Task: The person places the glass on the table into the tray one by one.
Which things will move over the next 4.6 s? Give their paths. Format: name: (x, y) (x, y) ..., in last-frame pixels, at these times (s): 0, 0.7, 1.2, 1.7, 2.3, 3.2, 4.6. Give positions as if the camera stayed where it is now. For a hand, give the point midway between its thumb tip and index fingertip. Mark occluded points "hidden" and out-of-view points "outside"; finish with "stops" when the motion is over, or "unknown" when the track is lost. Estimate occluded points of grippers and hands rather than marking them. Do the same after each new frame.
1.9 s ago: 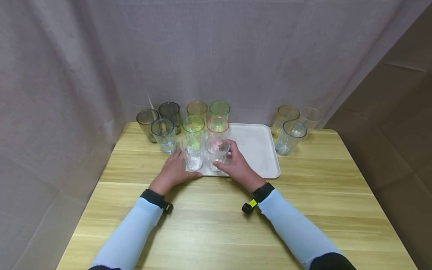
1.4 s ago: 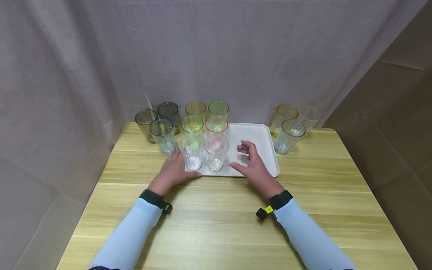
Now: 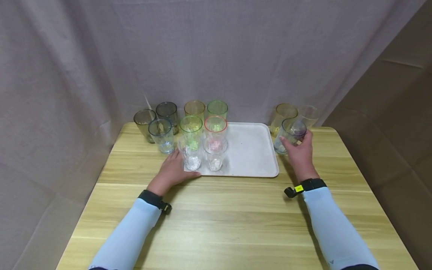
blue glass: (289, 136) (261, 127) (241, 118) stops
right hand: (298, 132) (269, 124) (251, 115) (249, 114) (248, 114) (275, 131) (315, 118)

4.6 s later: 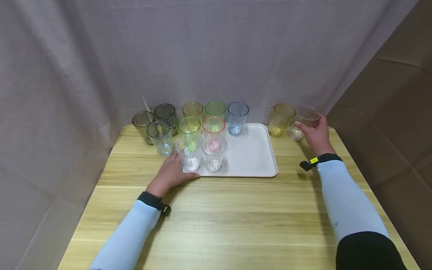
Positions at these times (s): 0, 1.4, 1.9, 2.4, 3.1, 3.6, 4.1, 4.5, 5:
clear glass: (303, 123) (252, 134) (240, 133) stops
yellow glass: (281, 120) (281, 120) (281, 120) (281, 120) (281, 120) (281, 120) (281, 120) (282, 120) (287, 129)
right hand: (313, 117) (261, 129) (248, 129) (245, 131) (246, 132) (284, 127) (290, 113) (291, 113) (295, 122)

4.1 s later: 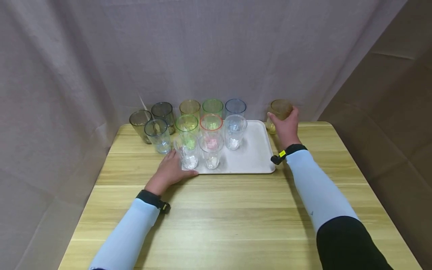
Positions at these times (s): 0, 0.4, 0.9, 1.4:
yellow glass: (278, 116) (279, 117) (284, 125) (287, 143)
right hand: (287, 109) (288, 110) (293, 119) (296, 136)

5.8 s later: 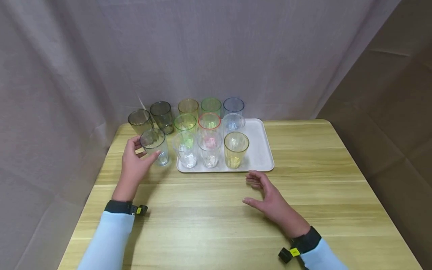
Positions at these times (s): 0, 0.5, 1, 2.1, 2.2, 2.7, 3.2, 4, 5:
blue glass: (156, 147) (176, 173) (222, 183) (260, 180) (261, 179) (268, 139) (260, 113) (255, 115) (255, 114)
left hand: (159, 144) (180, 171) (224, 181) (183, 173) (182, 172) (181, 171) stops
right hand: (253, 185) (247, 184) (236, 184) (267, 177) (268, 175) (276, 134) (269, 108) (263, 110) (279, 140)

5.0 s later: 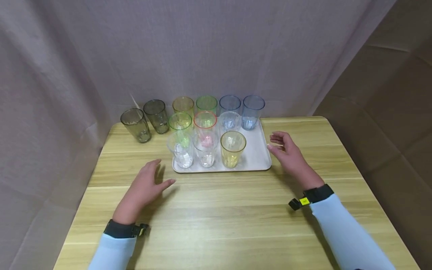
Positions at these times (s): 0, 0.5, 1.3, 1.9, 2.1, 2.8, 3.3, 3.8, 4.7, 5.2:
smoky gray glass: (137, 125) (137, 125) (137, 125) (135, 138) (138, 147) (195, 179) (229, 186) (228, 187) (258, 179) (263, 140)
right hand: (276, 139) (274, 171) (271, 175) (270, 175) (271, 175) (254, 179) (239, 185) (237, 186) (267, 176) (273, 137)

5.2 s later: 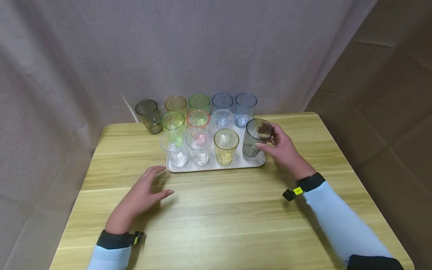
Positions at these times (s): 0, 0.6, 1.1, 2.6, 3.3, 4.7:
smoky gray glass: (256, 137) (248, 124) stops
left hand: (177, 179) (175, 179) (175, 179) (173, 178) (148, 118) unknown
right hand: (266, 134) (257, 119) (255, 121) (268, 174) (267, 175) unknown

